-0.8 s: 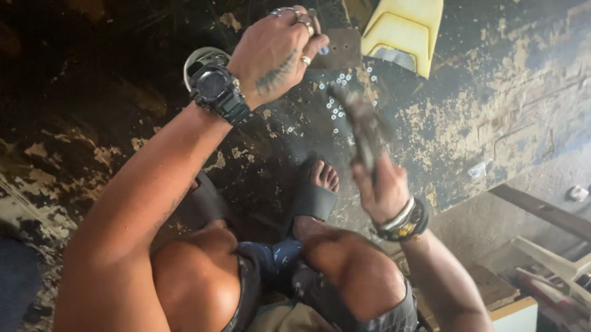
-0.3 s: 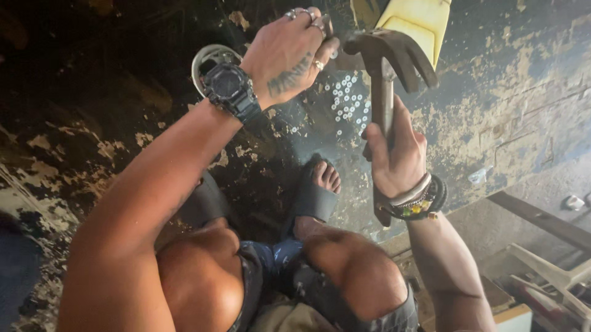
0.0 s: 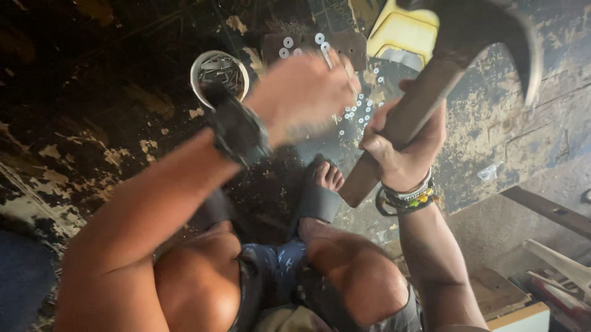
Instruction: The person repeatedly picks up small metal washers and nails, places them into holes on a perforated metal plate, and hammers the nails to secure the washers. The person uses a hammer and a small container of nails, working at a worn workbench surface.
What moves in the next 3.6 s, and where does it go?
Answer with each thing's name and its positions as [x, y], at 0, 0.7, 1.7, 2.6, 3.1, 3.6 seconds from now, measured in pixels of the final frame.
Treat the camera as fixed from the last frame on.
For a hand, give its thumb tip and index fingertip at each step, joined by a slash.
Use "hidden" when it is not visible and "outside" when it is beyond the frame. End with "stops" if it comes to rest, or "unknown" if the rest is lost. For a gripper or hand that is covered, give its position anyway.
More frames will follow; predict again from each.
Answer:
claw hammer with wooden handle: [429, 88] [435, 118] [415, 118] [416, 104] [428, 115] [426, 114]
long thin metal nail: [338, 69] [366, 149] [350, 149] [330, 74] [315, 18] [328, 40]
small silver washer: hidden hidden [303, 59] [327, 54] [327, 54] hidden
left hand: [342, 101]/[341, 94] [326, 47]/[312, 34] [306, 61]/[302, 51] [345, 89]/[352, 98] [322, 33]/[323, 39] [330, 48]/[325, 47]
right hand: [364, 129]/[401, 90] [396, 142]/[415, 118] [379, 143]/[395, 118] [378, 130]/[397, 108] [390, 137]/[410, 113] [398, 136]/[409, 113]

